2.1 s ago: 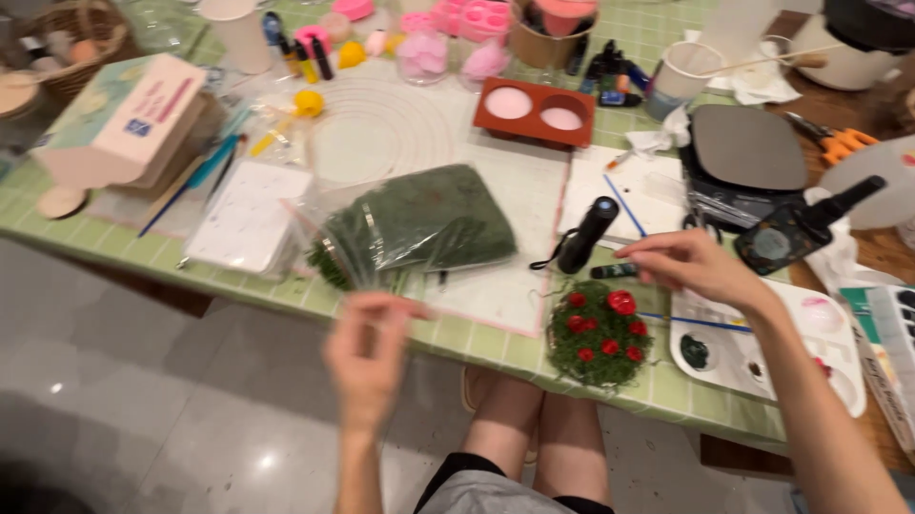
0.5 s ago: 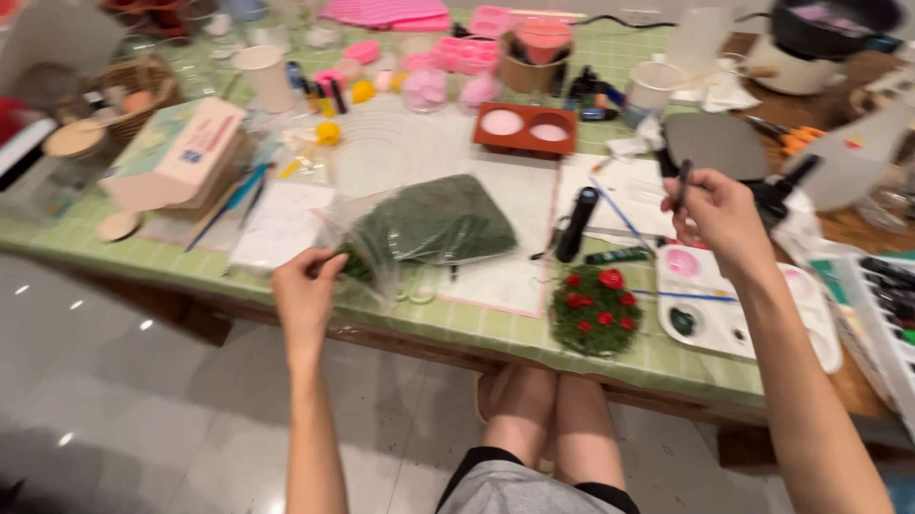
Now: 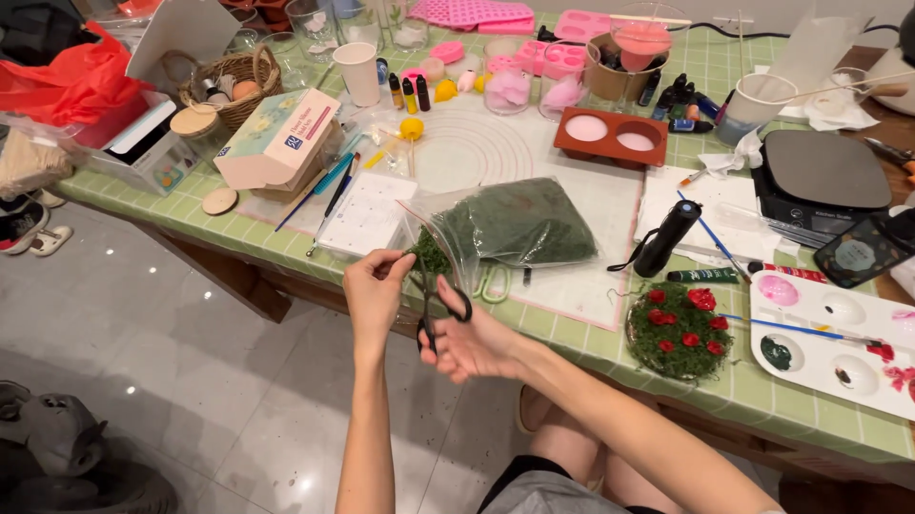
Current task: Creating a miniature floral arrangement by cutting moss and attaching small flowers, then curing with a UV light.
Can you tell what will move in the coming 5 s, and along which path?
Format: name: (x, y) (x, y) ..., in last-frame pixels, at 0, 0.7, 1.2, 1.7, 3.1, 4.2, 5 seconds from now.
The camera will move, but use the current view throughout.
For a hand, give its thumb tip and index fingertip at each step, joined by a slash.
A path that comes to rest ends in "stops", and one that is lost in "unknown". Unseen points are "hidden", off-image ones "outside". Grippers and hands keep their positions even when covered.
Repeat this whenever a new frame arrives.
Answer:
black scissors: (435, 303) (433, 283) (430, 276) (436, 277) (434, 276) (480, 274) (500, 238)
left hand: (409, 256)/(403, 254) (405, 236)/(404, 238) (408, 235)/(405, 236) (414, 242)/(410, 241) (411, 238)/(407, 241) (442, 253)/(442, 250) (432, 230)/(432, 224)
right hand: (444, 281)/(431, 345) (444, 262)/(429, 317) (438, 254)/(432, 303) (448, 245)/(439, 297) (448, 245)/(440, 298) (477, 247)/(477, 311) (492, 263)/(514, 261)

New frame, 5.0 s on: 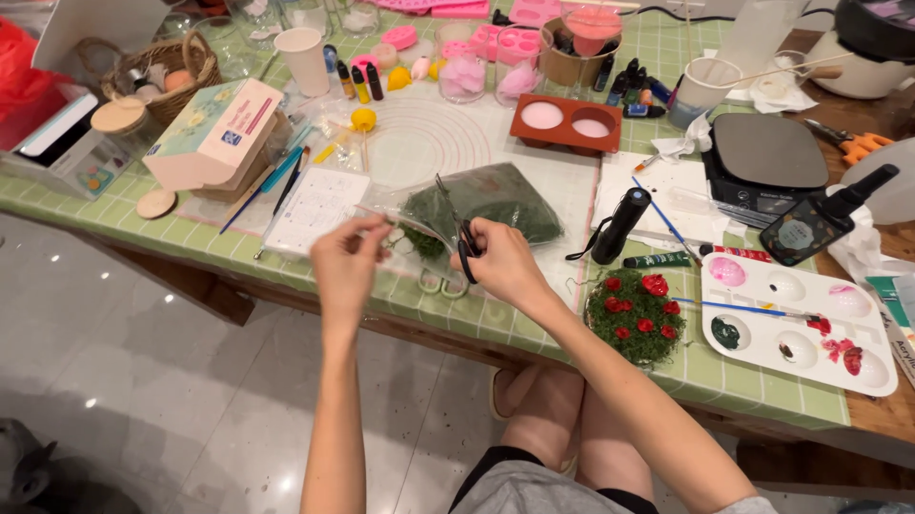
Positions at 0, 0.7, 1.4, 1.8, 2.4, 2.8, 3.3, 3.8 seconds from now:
black scissors: (460, 236) (541, 294) (748, 235) (723, 241) (739, 230) stops
small tuft of green moss: (389, 236) (495, 258) (568, 191) (784, 222) (766, 245) (691, 261) (663, 280) (661, 289)
clear zip bag of green moss: (472, 211) (493, 225) stops
left hand: (390, 231)/(389, 225) (499, 257)/(486, 256) (550, 180)/(567, 173) (764, 215)/(784, 209) (761, 241)/(767, 231) (711, 244)/(715, 227) (639, 282)/(647, 269) (638, 289)/(655, 267)
right hand: (453, 261)/(475, 258) (528, 323)/(572, 286) (737, 258)/(775, 242) (721, 257)/(738, 240) (777, 240)/(749, 229) (685, 283)/(678, 276) (690, 289)/(679, 281) (688, 297)/(673, 294)

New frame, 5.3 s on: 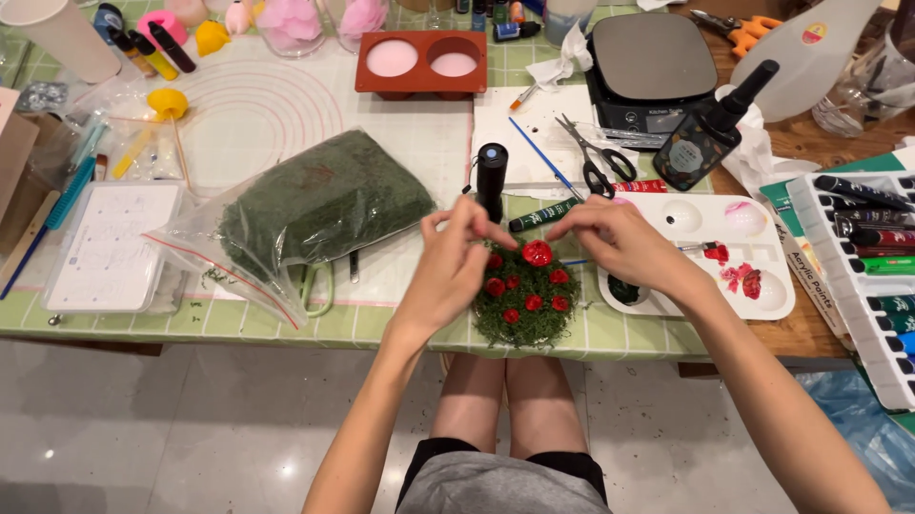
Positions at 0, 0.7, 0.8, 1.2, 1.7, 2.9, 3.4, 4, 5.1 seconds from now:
black UV flashlight: (490, 178) (490, 178) (490, 178) (490, 178) (490, 178) (490, 178) (490, 178) (490, 178) (488, 198)
left hand: (475, 251)/(479, 234) (437, 257)/(438, 247) (437, 268)/(443, 252) (458, 271)/(454, 255) (441, 259)/(424, 250) (455, 288)/(453, 276) (451, 282)/(452, 263) (456, 299)/(452, 298) (508, 202)/(490, 158)
right hand: (580, 240)/(552, 238) (582, 250)/(532, 222) (576, 245)/(520, 223) (558, 238)/(506, 239) (563, 239)/(509, 244) (557, 233)/(511, 232) (572, 237)/(531, 235) (589, 332)/(588, 311) (595, 297)/(601, 296)

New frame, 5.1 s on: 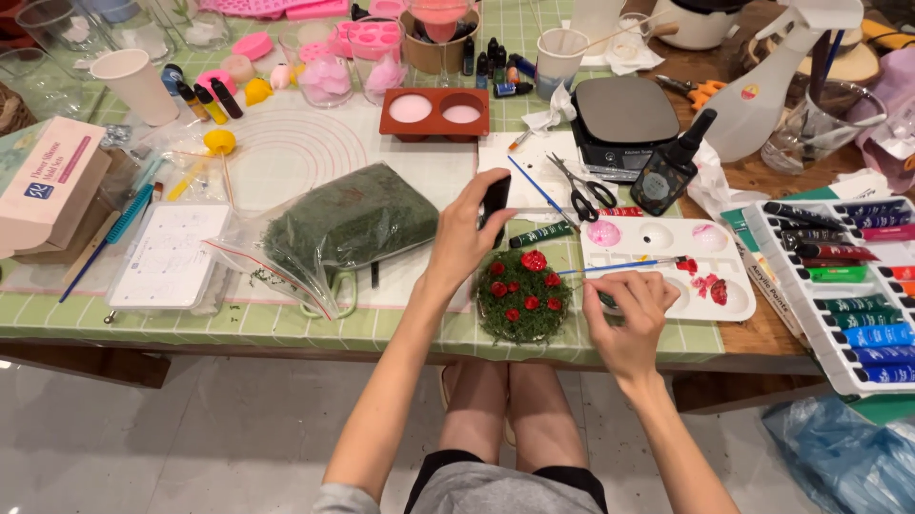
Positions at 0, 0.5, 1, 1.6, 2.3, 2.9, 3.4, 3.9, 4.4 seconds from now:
black UV flashlight: (495, 204) (492, 183) (512, 169) (504, 176) (495, 169) stops
left hand: (511, 208)/(497, 171) (500, 171)/(483, 134) (514, 160)/(506, 96) (505, 164)/(502, 112) (490, 152)/(487, 101) stops
right hand: (585, 289)/(590, 288) (595, 281)/(588, 266) (584, 308)/(575, 296) (580, 197)/(549, 226) (535, 204)/(518, 236) (535, 194)/(511, 224) (537, 194)/(518, 221) (541, 194)/(517, 226) (524, 234)/(519, 234)

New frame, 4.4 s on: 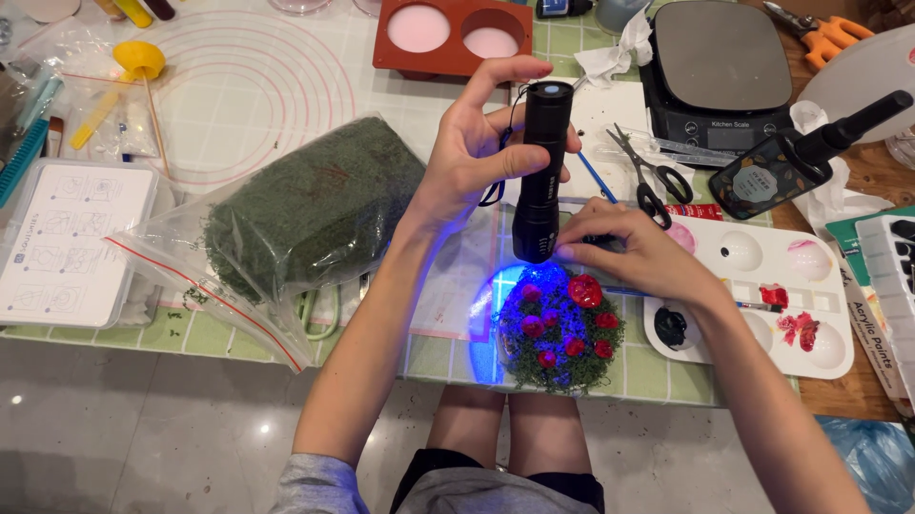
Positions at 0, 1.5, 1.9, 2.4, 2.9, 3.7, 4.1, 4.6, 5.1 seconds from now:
right hand: (569, 257)/(561, 252) (559, 267)/(550, 262) (552, 277)/(539, 239) (550, 269)/(544, 246) (554, 278)/(547, 240) (567, 227)/(555, 236) (604, 206)/(547, 213) (577, 210)/(541, 229) (677, 295)/(651, 278)

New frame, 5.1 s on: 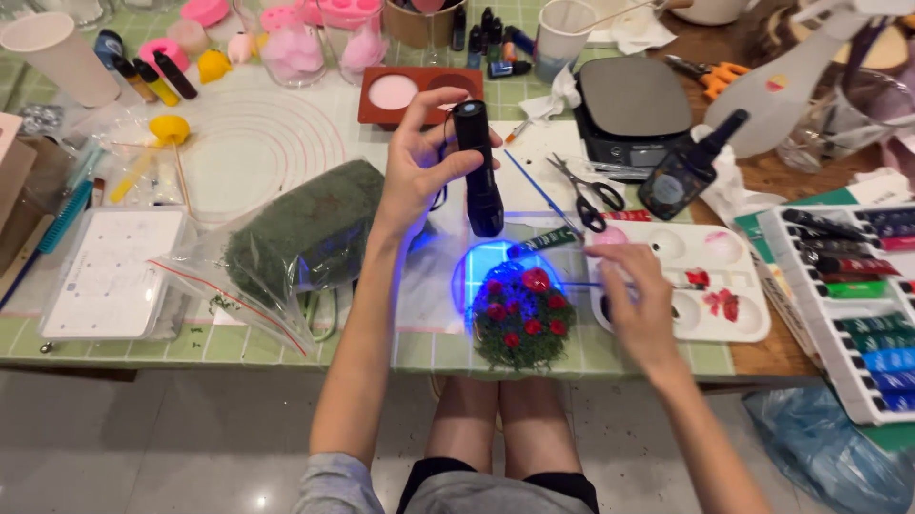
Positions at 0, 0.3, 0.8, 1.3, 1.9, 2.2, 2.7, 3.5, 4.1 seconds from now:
black UV flashlight: (479, 168) (510, 209) (519, 235) (498, 241) (552, 239) (553, 213) (552, 205) (479, 212) (433, 257)
left hand: (482, 163)/(467, 96) (522, 204)/(514, 149) (532, 227)/(519, 174) (510, 231)/(494, 173) (567, 238)/(554, 179) (572, 214)/(556, 161) (571, 204)/(552, 147) (479, 192)/(462, 142) (426, 246)/(399, 211)
right hand: (608, 262)/(588, 254) (599, 305)/(584, 304) (597, 302)/(587, 289) (547, 369)/(607, 300) (556, 340)/(592, 271) (593, 284)/(596, 266) (603, 242)/(594, 233) (592, 269)/(569, 265) (587, 285)/(567, 290)

